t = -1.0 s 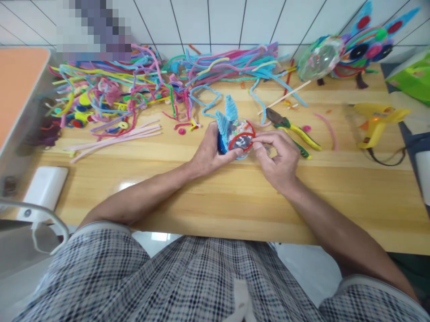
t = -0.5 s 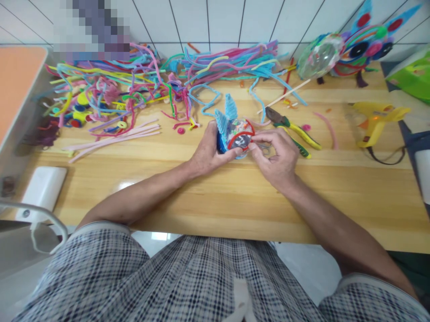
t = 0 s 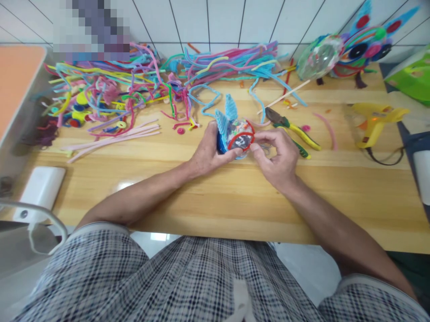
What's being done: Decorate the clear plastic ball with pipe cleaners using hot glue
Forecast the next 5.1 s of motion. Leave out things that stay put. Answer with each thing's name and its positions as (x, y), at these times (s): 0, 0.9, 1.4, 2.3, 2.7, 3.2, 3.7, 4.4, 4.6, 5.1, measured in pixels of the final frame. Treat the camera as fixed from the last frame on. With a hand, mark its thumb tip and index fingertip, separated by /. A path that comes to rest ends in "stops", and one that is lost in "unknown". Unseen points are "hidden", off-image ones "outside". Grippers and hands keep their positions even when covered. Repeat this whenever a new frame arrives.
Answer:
clear plastic ball with blue ears and red trim: (236, 139) (238, 139) (238, 140) (235, 137) (236, 137) (237, 136) (235, 132) (226, 134) stops
right hand: (250, 144)/(251, 140) (253, 141)/(252, 139) (253, 144)/(249, 142) (241, 155)/(249, 132) (238, 155)/(250, 129) (238, 154)/(252, 128) (240, 155)/(252, 130) (240, 162)/(235, 150) (261, 151)/(255, 145) (263, 148)/(266, 138)

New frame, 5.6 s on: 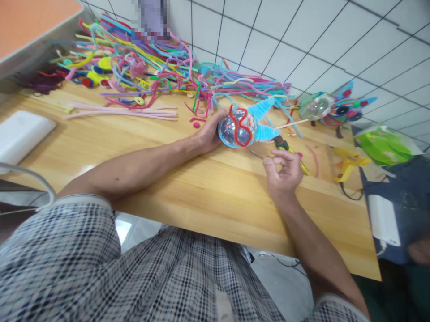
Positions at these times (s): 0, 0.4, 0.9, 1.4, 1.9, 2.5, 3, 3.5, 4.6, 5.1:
clear plastic ball with blue ears and red trim: (238, 127) (242, 146) (244, 149) (244, 150) (243, 152) (246, 156) (248, 161) stops
yellow hot glue gun: (347, 160) (347, 160) (347, 160) (347, 160) (347, 160) (347, 160) (357, 155) (318, 170) (303, 172) (303, 172)
left hand: (234, 108)/(241, 116) (247, 132)/(246, 131) (251, 141)/(253, 130) (252, 144)/(250, 130) (252, 150)/(251, 138) (250, 158)/(254, 143) (252, 168)/(259, 148) stops
right hand: (263, 158)/(268, 152) (244, 169)/(259, 149) (246, 169)/(257, 148) (246, 169)/(256, 147) (299, 151)/(292, 142) (347, 174)/(371, 176) (340, 156)/(350, 159) (292, 182)/(292, 184) (287, 184)/(285, 191) unknown

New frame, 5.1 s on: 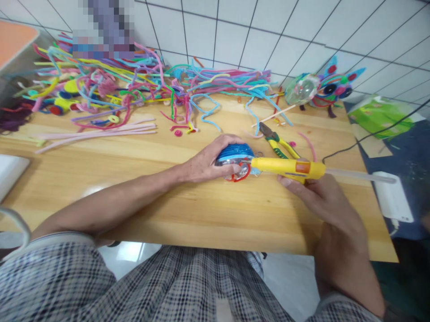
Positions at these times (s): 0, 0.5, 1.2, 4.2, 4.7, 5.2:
clear plastic ball with blue ears and red trim: (236, 162) (237, 162) (237, 162) (231, 153) stops
yellow hot glue gun: (290, 169) (290, 168) (290, 169) (345, 146) (343, 142) (343, 142)
left hand: (240, 173)/(245, 146) (240, 172)/(245, 146) (241, 172)/(245, 146) (237, 155)/(240, 134) (236, 159)/(237, 137) (236, 159)/(240, 139)

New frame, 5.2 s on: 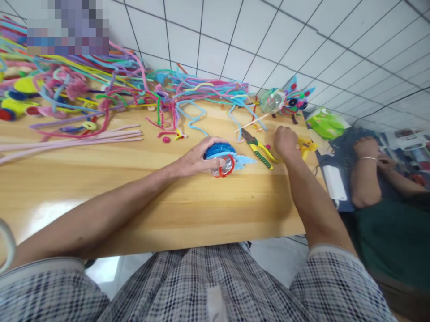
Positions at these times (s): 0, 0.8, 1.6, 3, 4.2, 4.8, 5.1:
clear plastic ball with blue ears and red trim: (221, 159) (222, 159) (222, 159) (222, 159) (216, 139) (162, 62) (141, 51)
left hand: (226, 164)/(227, 144) (228, 165)/(231, 145) (228, 165)/(233, 147) (227, 164)/(232, 145) (217, 132)/(216, 120) (134, 35)/(143, 44) (106, 14)/(122, 22)
right hand: (271, 135)/(275, 131) (229, 151)/(237, 148) (226, 153)/(230, 153) (237, 154)/(233, 154) (274, 152)/(274, 158) (251, 164)/(246, 166) (225, 168)/(221, 168)

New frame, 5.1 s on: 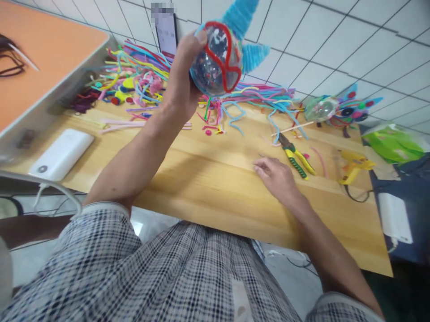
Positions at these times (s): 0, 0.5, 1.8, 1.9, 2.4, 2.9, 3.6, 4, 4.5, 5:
clear plastic ball with blue ears and red trim: (217, 59) (218, 47) (255, 180) (254, 180) (258, 176) (258, 175) (255, 173) (256, 173) (251, 168) (253, 171)
left hand: (206, 35)/(209, 39) (203, 14)/(207, 28) (255, 192)/(264, 168) (256, 192)/(264, 169) (263, 183)/(269, 160) (262, 184)/(269, 162) (257, 183)/(266, 163) (258, 183)/(265, 164) (253, 178)/(262, 158) (257, 178)/(264, 159)
right hand: (257, 167)/(253, 167) (245, 187)/(239, 191) (305, 158)/(299, 159) (307, 157)/(302, 160) (247, 147)/(243, 145) (238, 138)/(231, 131) (260, 117)/(258, 116) (222, 116)/(217, 118) (226, 115)/(222, 117) (238, 100)/(233, 103)

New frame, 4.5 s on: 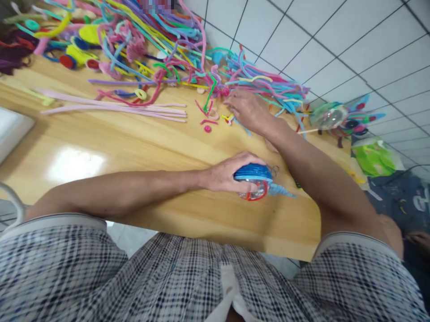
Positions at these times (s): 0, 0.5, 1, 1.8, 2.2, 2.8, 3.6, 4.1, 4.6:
clear plastic ball with blue ears and red trim: (254, 181) (256, 183) (260, 182) (268, 184) (266, 182) (253, 172) (250, 156) stops
short red pipe cleaner with yellow button: (140, 94) (140, 94) (140, 94) (141, 66) (141, 48) (332, 160) (292, 196) (288, 194) (284, 194)
left hand: (256, 194)/(267, 171) (261, 195)/(267, 170) (261, 202)/(270, 171) (267, 198)/(281, 169) (269, 196)/(275, 172) (256, 179)/(261, 159) (262, 165)/(257, 139) (263, 160)/(259, 137) (266, 154)/(257, 130)
right hand: (228, 108)/(223, 109) (245, 91)/(238, 94) (255, 84)/(259, 92) (141, 101)/(144, 110) (130, 25)/(147, 35) (320, 154)/(322, 157) (278, 187)/(279, 182) (274, 185)/(273, 184) (271, 185)/(269, 185)

